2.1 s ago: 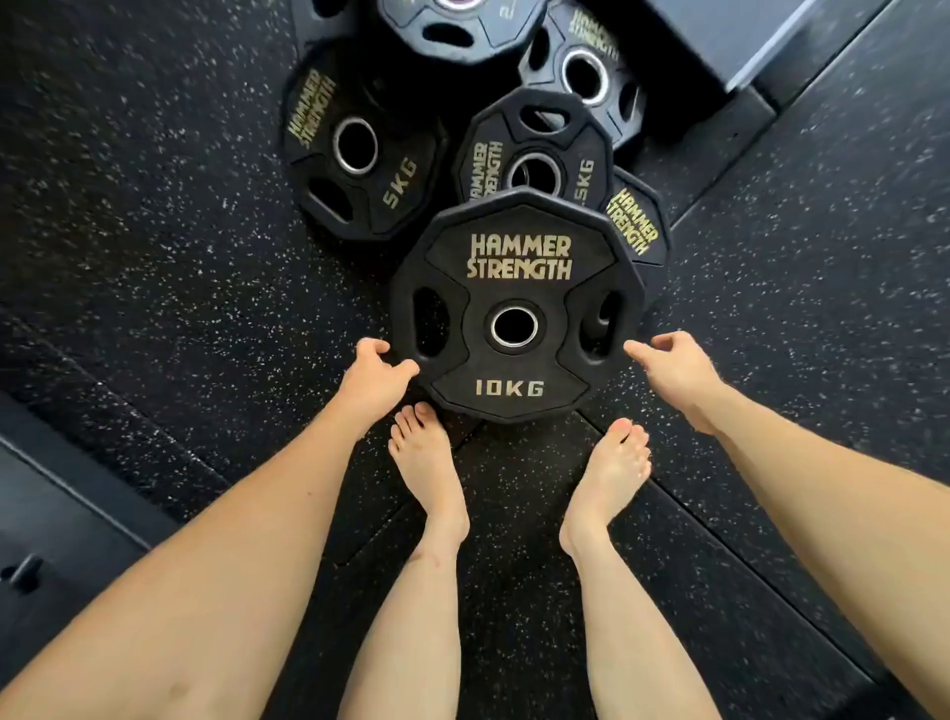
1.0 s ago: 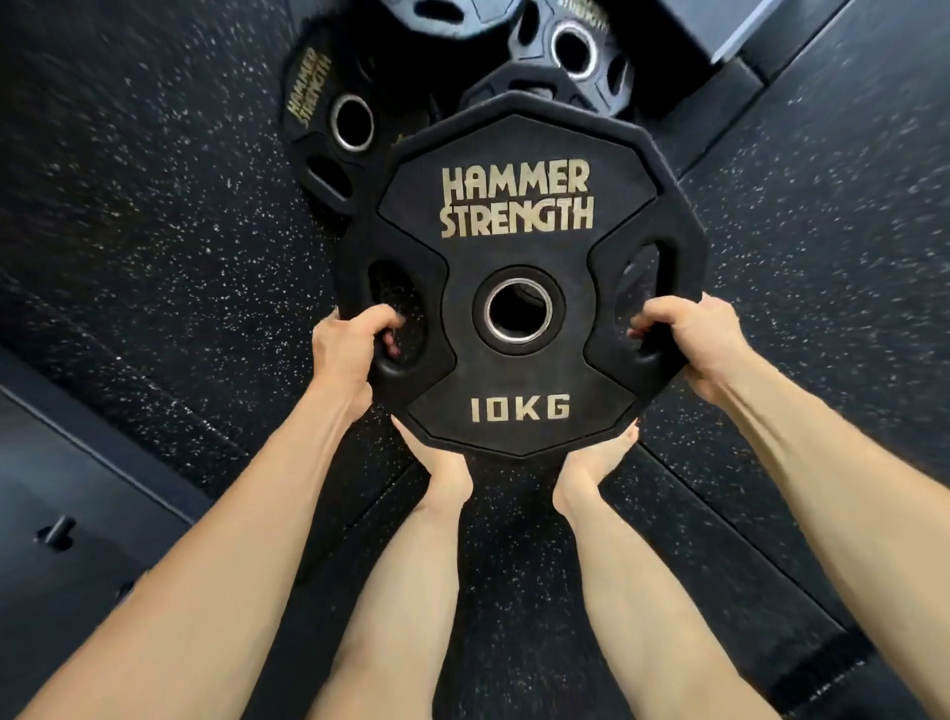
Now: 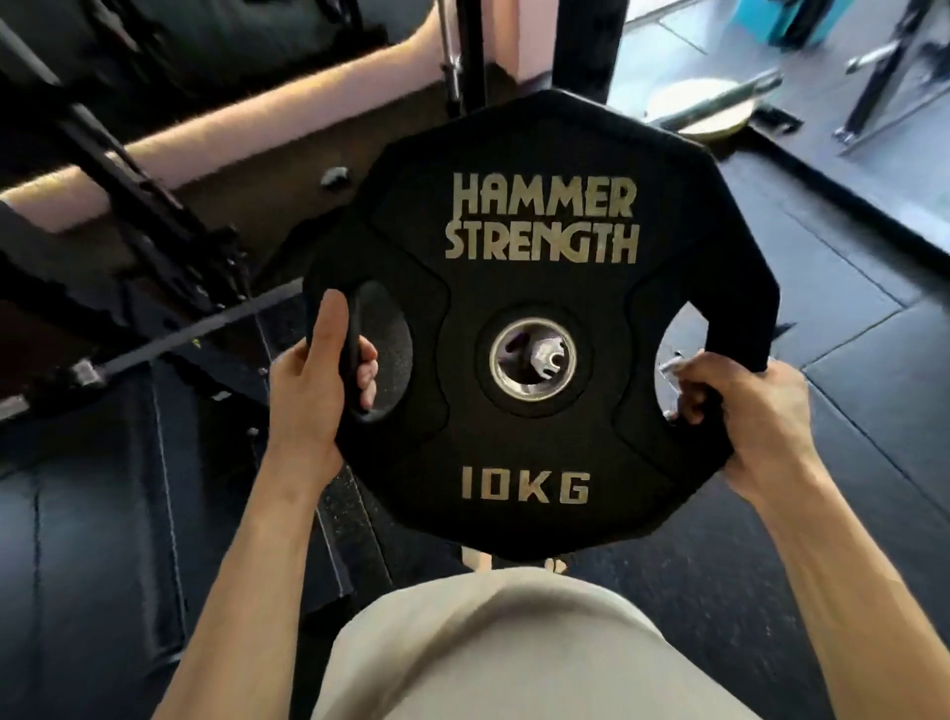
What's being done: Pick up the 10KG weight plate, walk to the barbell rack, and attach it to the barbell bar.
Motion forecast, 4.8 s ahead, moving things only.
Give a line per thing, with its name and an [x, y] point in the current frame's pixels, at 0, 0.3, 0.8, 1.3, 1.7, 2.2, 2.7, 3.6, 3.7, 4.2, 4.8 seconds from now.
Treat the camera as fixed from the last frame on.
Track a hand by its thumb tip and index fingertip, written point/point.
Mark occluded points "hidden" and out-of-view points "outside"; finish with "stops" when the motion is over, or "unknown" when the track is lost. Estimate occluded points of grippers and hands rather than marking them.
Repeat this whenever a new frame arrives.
black 10KG weight plate: [533, 358] [414, 505] outside hidden hidden outside outside outside outside outside outside
left hand: [334, 298]/[369, 366] [95, 625]/[217, 637] unknown
right hand: [669, 369]/[703, 383] [560, 408]/[591, 411] outside outside outside outside outside outside outside outside outside

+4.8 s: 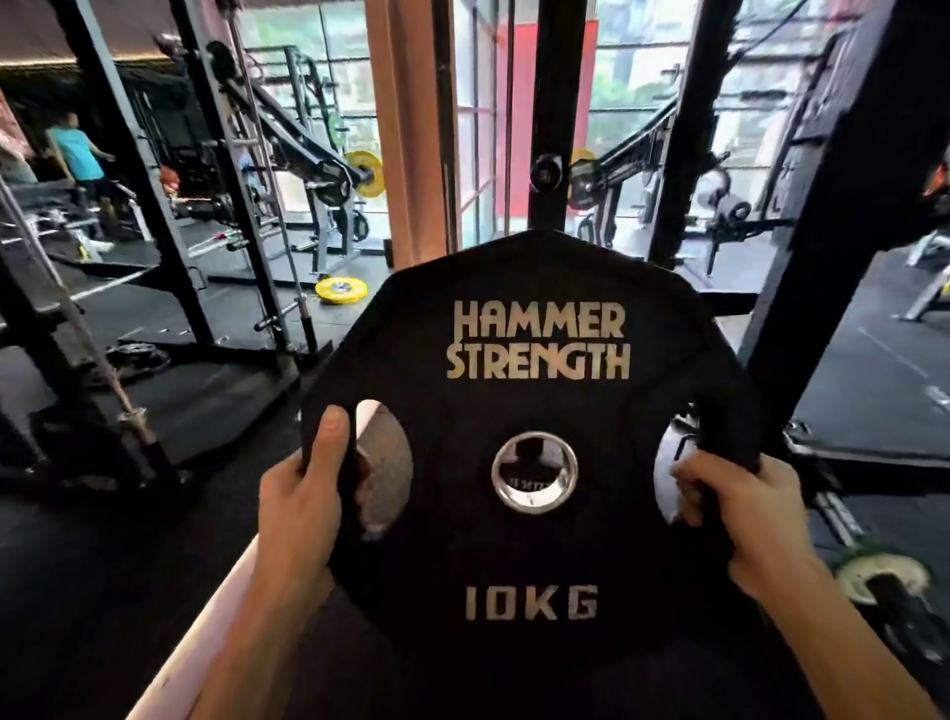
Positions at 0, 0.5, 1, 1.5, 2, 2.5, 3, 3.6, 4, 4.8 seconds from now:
black 10KG weight plate: [534, 472] [512, 499] [526, 543] [527, 498] [523, 463] [524, 437] [527, 414] [528, 403] [528, 400] [527, 418]
left hand: [347, 404]/[369, 465] [421, 431]/[430, 453] [443, 474]/[457, 497] [461, 443]/[467, 459] [466, 409]/[473, 428] [472, 389]/[478, 410] [478, 373]/[483, 395] [481, 365]/[487, 385] [485, 368]/[484, 373] [491, 439]/[481, 433]
right hand: [670, 467]/[690, 490] [613, 451]/[625, 471] [604, 497]/[609, 519] [597, 466]/[601, 474] [586, 439]/[589, 446] [586, 419]/[588, 426] [584, 401]/[583, 403] [583, 392]/[582, 394] [583, 390]/[584, 394] [573, 450]/[579, 447]

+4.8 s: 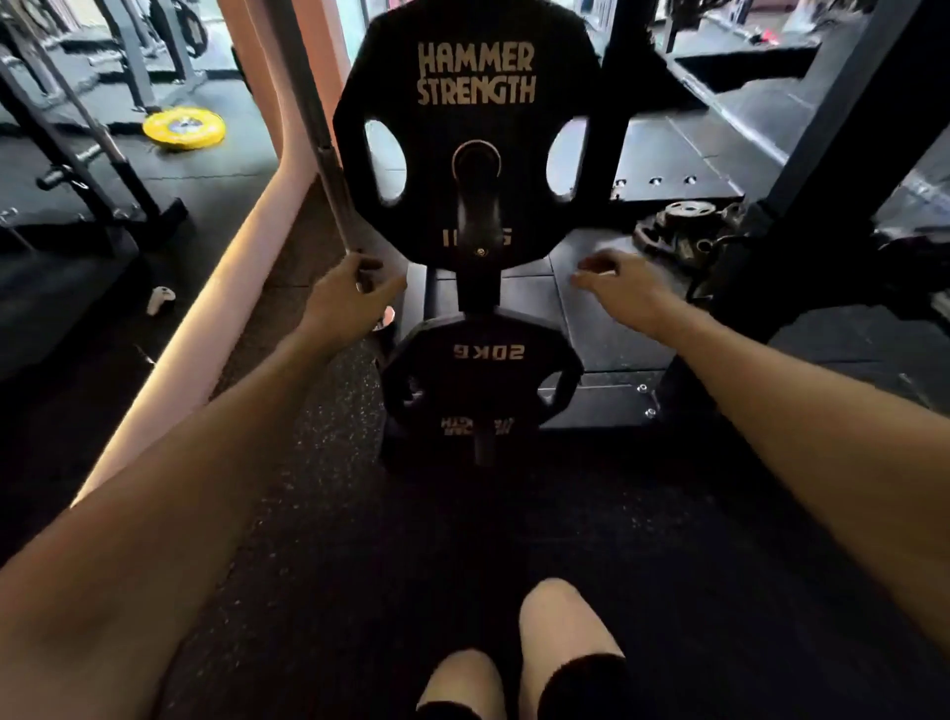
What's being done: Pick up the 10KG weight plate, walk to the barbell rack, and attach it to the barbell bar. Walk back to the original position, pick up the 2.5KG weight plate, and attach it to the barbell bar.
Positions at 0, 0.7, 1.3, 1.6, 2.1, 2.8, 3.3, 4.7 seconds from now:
left hand: [402, 278]/[383, 271] outside outside outside outside outside outside outside
right hand: [570, 275]/[578, 270] outside outside unknown

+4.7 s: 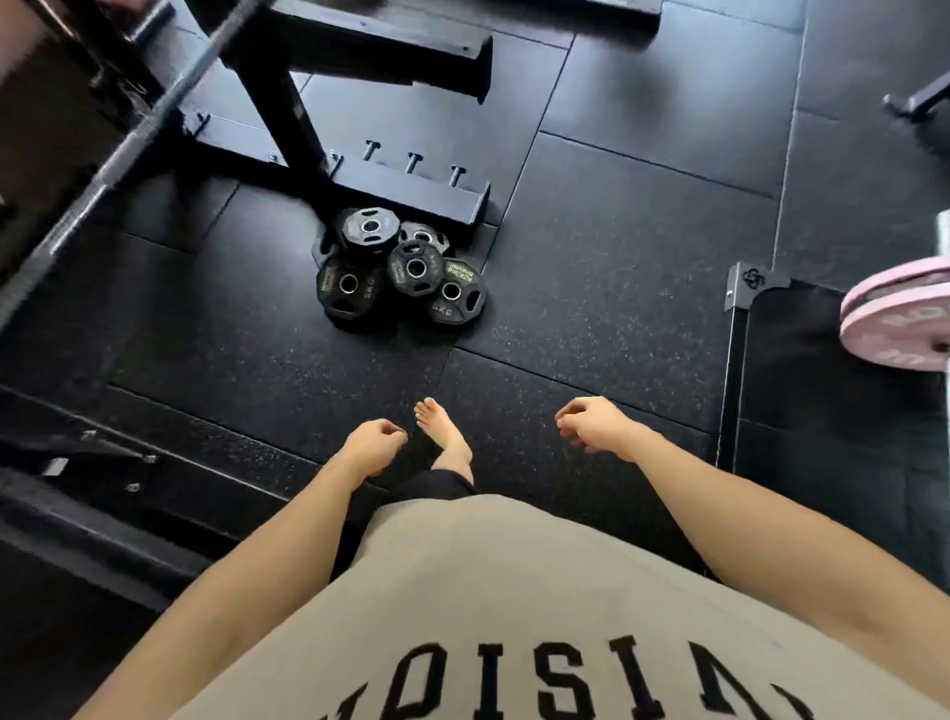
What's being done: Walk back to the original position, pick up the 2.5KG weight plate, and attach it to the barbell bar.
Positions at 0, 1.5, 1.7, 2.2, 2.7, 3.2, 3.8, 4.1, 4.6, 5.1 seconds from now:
small black 2.5KG weight plate: [416, 269] [416, 269] [417, 270] [417, 264] [385, 180] [323, 26] [345, 61] [389, 198] outside outside
left hand: [400, 434]/[403, 439] [422, 285]/[410, 303] [420, 284]/[411, 303] [402, 276]/[392, 279] [354, 184]/[350, 175] [245, 17]/[269, 38] [277, 75]/[304, 88] [379, 282]/[401, 270] outside unknown
right hand: [562, 418]/[556, 420] [417, 232]/[421, 233] [414, 243]/[415, 240] [430, 242]/[436, 243] [414, 166]/[419, 170] outside/[374, 23] outside/[346, 29] [311, 105]/[356, 155] outside/[427, 679] outside

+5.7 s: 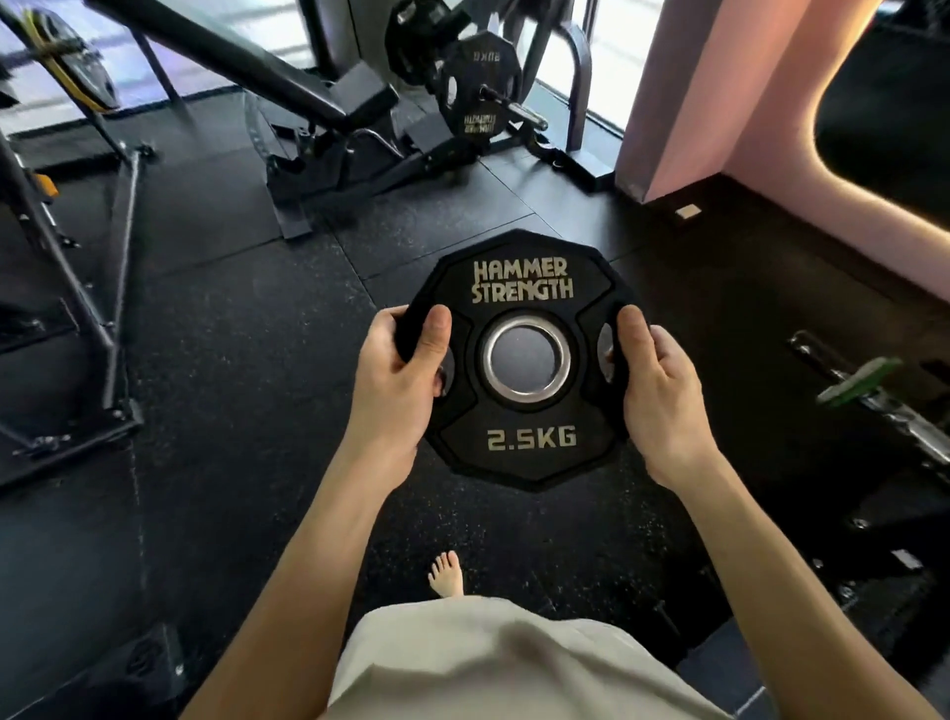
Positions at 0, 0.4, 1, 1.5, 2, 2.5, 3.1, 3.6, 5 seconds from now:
small black 2.5KG weight plate: [524, 358] [547, 173] [641, 53] outside outside outside outside outside hidden
left hand: [443, 298]/[440, 312] [507, 117]/[503, 134] [620, 5]/[615, 24] outside outside outside outside outside unknown
right hand: [625, 291]/[605, 350] [626, 126]/[610, 180] [698, 29]/[682, 62] outside outside outside outside outside unknown

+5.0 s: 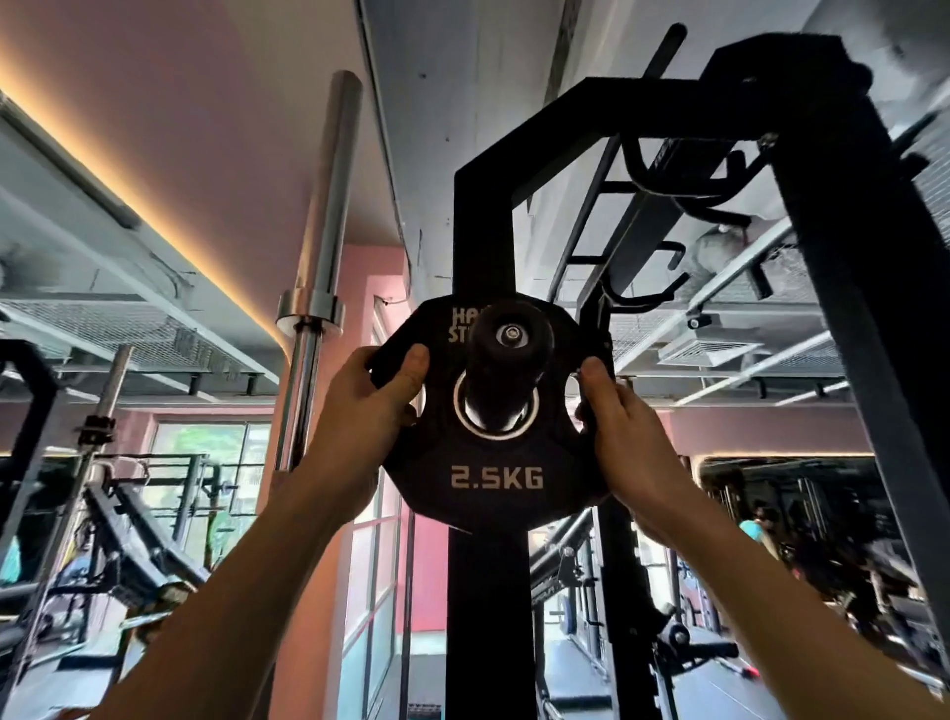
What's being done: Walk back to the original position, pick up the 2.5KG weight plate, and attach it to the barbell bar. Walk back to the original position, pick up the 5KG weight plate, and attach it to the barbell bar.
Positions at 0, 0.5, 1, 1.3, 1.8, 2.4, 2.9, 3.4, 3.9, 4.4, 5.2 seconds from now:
small black 2.5KG weight plate: [496, 407] [491, 421] [489, 425] [489, 428] [489, 428] hidden hidden hidden hidden hidden hidden
left hand: [422, 346]/[417, 356] [430, 372]/[426, 381] [433, 397]/[411, 376] [435, 468]/[422, 449] outside unknown
right hand: [589, 357]/[562, 397] [566, 381]/[544, 413] [561, 399]/[558, 431] [602, 446]/[592, 452] outside unknown

